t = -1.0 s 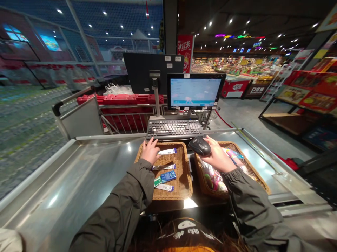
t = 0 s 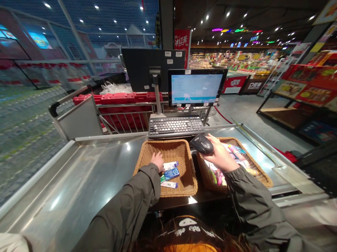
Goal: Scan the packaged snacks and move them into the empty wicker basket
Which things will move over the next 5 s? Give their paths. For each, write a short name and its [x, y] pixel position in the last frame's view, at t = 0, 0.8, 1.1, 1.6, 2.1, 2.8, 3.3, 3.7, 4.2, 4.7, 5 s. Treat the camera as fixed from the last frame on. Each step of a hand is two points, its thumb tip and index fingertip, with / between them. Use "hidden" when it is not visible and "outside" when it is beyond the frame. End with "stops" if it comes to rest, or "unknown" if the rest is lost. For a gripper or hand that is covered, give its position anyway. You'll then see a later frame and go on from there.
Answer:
black barcode scanner: [202, 145] [245, 138] [246, 139] [236, 134] [210, 132] [208, 134] [209, 136] [202, 139] [197, 141] [199, 143] [204, 144]
small blue candy tube: hidden [213, 143] [214, 142] [214, 129] [194, 122] [192, 123] [185, 129] [171, 139] [166, 155] [163, 161] [160, 160]
left hand: [164, 170]/[164, 164] [212, 147]/[208, 142] [212, 145]/[209, 143] [208, 132]/[207, 129] [189, 126]/[188, 121] [186, 126]/[187, 122] [180, 132]/[180, 128] [166, 142]/[166, 138] [162, 156]/[162, 153] [160, 163]/[161, 160] [161, 166]/[161, 163]
right hand: [203, 154]/[200, 141] [243, 147]/[244, 135] [244, 147]/[244, 135] [237, 143]/[233, 129] [213, 142]/[207, 131] [209, 143]/[204, 129] [210, 146]/[206, 132] [205, 148]/[199, 138] [199, 151]/[193, 138] [201, 152]/[196, 139] [205, 154]/[199, 142]

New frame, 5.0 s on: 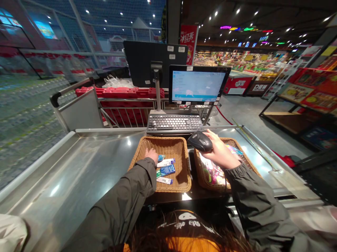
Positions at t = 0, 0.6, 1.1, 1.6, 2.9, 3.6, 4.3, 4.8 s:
black barcode scanner: [201, 142] [235, 141] [246, 143] [239, 138] [205, 137] [205, 138] [199, 139] [193, 140]
orange and white wrapped lollipop: hidden hidden [206, 143] [212, 130] [185, 126] [185, 127] [176, 132] [164, 151]
left hand: [158, 162]/[158, 159] [209, 158]/[208, 154] [218, 157]/[214, 155] [210, 135]/[209, 135] [185, 132]/[182, 132] [185, 133]/[182, 133] [176, 136]/[174, 137] [161, 155]/[161, 154]
right hand: [201, 153]/[196, 140] [233, 149]/[233, 137] [243, 151]/[242, 140] [237, 147]/[238, 131] [207, 146]/[203, 134] [206, 147]/[203, 133] [201, 148]/[196, 134] [194, 150]/[189, 140]

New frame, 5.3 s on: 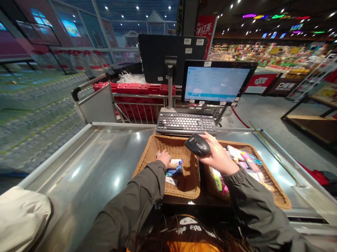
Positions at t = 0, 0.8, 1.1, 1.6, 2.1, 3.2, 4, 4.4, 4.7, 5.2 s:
black barcode scanner: [198, 146] [253, 143] [274, 147] [276, 149] [265, 144] [234, 147] [231, 148] [224, 148] [220, 148] [216, 147]
pale pink candy pack: hidden hidden hidden [246, 153] [233, 140] [204, 129] [199, 131] [189, 136] [182, 141] [177, 150]
left hand: [172, 168]/[170, 165] [212, 164]/[212, 154] [233, 166]/[229, 160] [243, 165]/[242, 162] [223, 142]/[223, 137] [194, 132]/[195, 126] [190, 135]/[191, 129] [181, 139]/[182, 133] [175, 143]/[177, 138] [172, 152]/[174, 147]
right hand: [200, 157]/[194, 144] [249, 153]/[250, 138] [268, 157]/[272, 142] [271, 158]/[274, 144] [262, 155]/[265, 139] [236, 159]/[230, 138] [233, 159]/[227, 143] [226, 159]/[219, 144] [222, 159]/[215, 145] [217, 158]/[211, 145]

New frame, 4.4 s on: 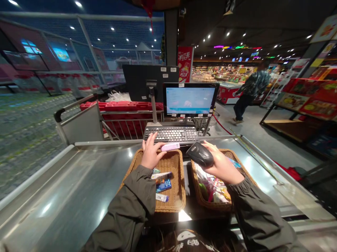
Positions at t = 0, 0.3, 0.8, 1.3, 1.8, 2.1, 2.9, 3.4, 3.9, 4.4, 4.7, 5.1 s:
black barcode scanner: [200, 155] [197, 155] [194, 155] [194, 153] [194, 153] [193, 154] [228, 153] [238, 156] [238, 155] [239, 152] [234, 153] [210, 155]
pale pink candy pack: [170, 147] [166, 153] [164, 163] [164, 168] [161, 173] stops
thin magenta candy stick: hidden hidden hidden hidden hidden hidden hidden hidden [217, 176] [219, 157] [204, 145] [191, 141]
left hand: [164, 151]/[165, 145] [160, 156]/[161, 151] [159, 166]/[161, 160] [161, 170]/[163, 166] [160, 176]/[161, 172] [155, 178]/[156, 175] [212, 181]/[210, 178] [222, 184]/[218, 180] [215, 187]/[210, 180] [209, 159]/[208, 159] [192, 148]/[192, 148] [181, 145]/[181, 145]
right hand: [203, 165]/[195, 152] [200, 165]/[193, 153] [196, 165]/[190, 154] [196, 163]/[191, 150] [196, 162]/[190, 150] [195, 164]/[189, 151] [227, 163]/[224, 148] [237, 166]/[233, 149] [237, 165]/[234, 149] [237, 162]/[236, 146] [233, 163]/[231, 146] [215, 166]/[205, 153]

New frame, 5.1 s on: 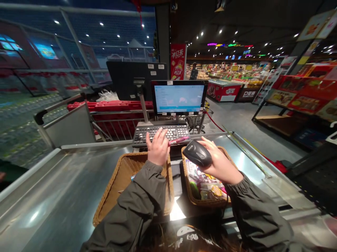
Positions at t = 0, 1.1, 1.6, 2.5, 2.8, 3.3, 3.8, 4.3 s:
black barcode scanner: [197, 154] [184, 161] [178, 161] [164, 164] [165, 164] [194, 157] [248, 159] [267, 160]
thin magenta candy stick: [178, 141] [165, 141] [156, 145] hidden hidden hidden [145, 173] [145, 173]
left hand: [169, 145]/[170, 145] [156, 145]/[157, 146] [148, 149]/[148, 150] [140, 169]/[144, 169] [145, 176]/[149, 173] [150, 171]/[149, 166] [194, 174]/[193, 164] [227, 179]/[223, 180]
right hand: [202, 165]/[193, 152] [189, 173]/[178, 153] [183, 172]/[173, 154] [167, 176]/[159, 161] [166, 176]/[161, 163] [192, 167]/[193, 151] [242, 169]/[248, 150] [262, 170]/[268, 150]

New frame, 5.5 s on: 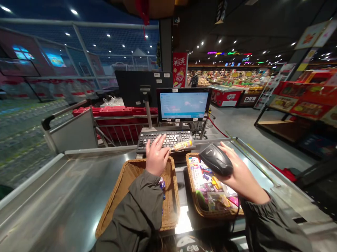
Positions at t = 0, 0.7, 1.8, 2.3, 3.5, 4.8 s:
black barcode scanner: [215, 160] [201, 162] [198, 164] [196, 166] [186, 169] [207, 171]
yellow candy stick pack: [182, 145] [175, 145] [172, 146] [169, 147] [157, 152] [155, 186]
left hand: [169, 150]/[170, 152] [161, 149]/[163, 149] [158, 150]/[161, 150] [155, 152]/[156, 153] [142, 157]/[145, 157] [148, 186]/[150, 185]
right hand: [217, 172]/[213, 151] [203, 172]/[196, 157] [202, 175]/[193, 159] [199, 177]/[191, 161] [187, 181]/[181, 164] [206, 183]/[205, 164]

